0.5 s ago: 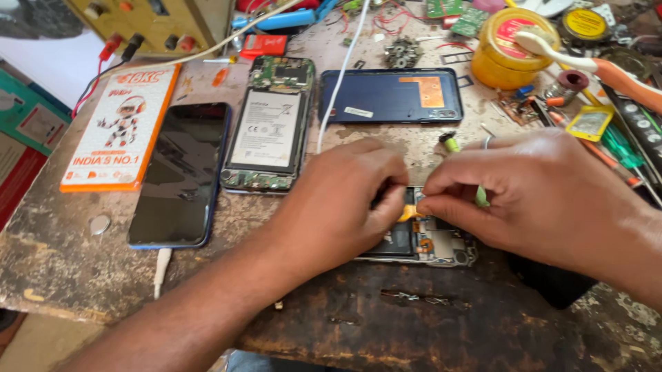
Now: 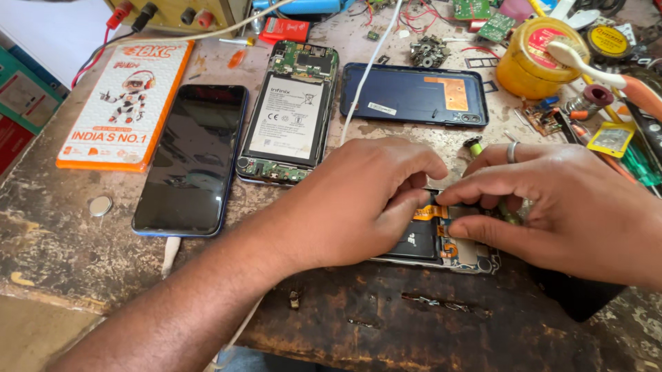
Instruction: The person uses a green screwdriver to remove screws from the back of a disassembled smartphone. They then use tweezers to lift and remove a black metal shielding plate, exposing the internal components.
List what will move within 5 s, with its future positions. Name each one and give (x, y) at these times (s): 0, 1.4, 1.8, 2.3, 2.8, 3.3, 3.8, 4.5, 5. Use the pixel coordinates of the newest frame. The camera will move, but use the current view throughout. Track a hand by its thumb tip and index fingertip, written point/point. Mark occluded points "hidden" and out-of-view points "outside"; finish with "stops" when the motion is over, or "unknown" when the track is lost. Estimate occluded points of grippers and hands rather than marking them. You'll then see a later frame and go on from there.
orange flex ribbon cable: (428, 212) hidden (439, 252) (431, 231) (439, 235) (436, 245) (430, 228) (426, 221) (429, 220)
left hand: (421, 198)/(434, 178) (410, 262)/(435, 236) (411, 256)/(423, 244) (420, 279)/(411, 237) (426, 283)/(413, 234) (423, 283)/(405, 241) (422, 282)/(402, 231) (420, 283)/(383, 232) (420, 283)/(384, 234)
right hand: (455, 226)/(445, 199) (453, 210)/(457, 188) (448, 210)/(450, 193) (515, 145)/(524, 135) (521, 198)/(514, 176) (521, 197)/(522, 184) (454, 210)/(446, 203) (451, 216)/(460, 205) (451, 212)/(456, 201)

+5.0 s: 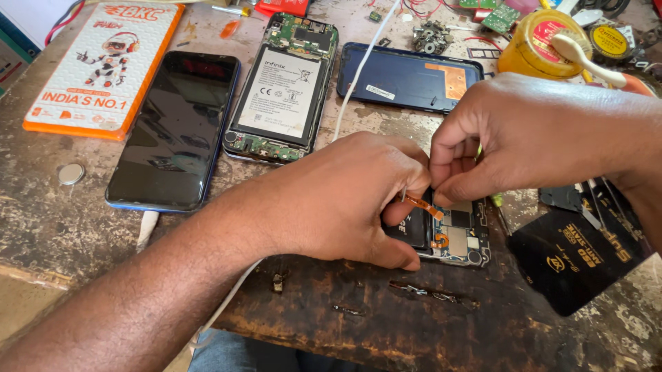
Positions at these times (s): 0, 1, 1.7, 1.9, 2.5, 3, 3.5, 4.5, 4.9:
orange flex ribbon cable: (423, 206) (431, 195) (421, 196) (413, 205) (434, 197) (417, 195) (425, 179) hidden hidden
left hand: (409, 270)/(377, 218) (416, 281)/(436, 194) (411, 197)/(447, 201) (423, 151)/(425, 161) (451, 182)/(447, 175) (436, 235)/(433, 202) (402, 197)/(443, 180) (444, 219)/(427, 204) (437, 212)/(426, 198)
right hand: (444, 202)/(450, 191) (443, 244)/(437, 174) (449, 245)/(435, 209) (447, 245)/(442, 213) (423, 307)/(389, 277) (471, 200)/(469, 177) (460, 232)/(452, 218) (460, 231)/(462, 210) (461, 229)/(459, 209)

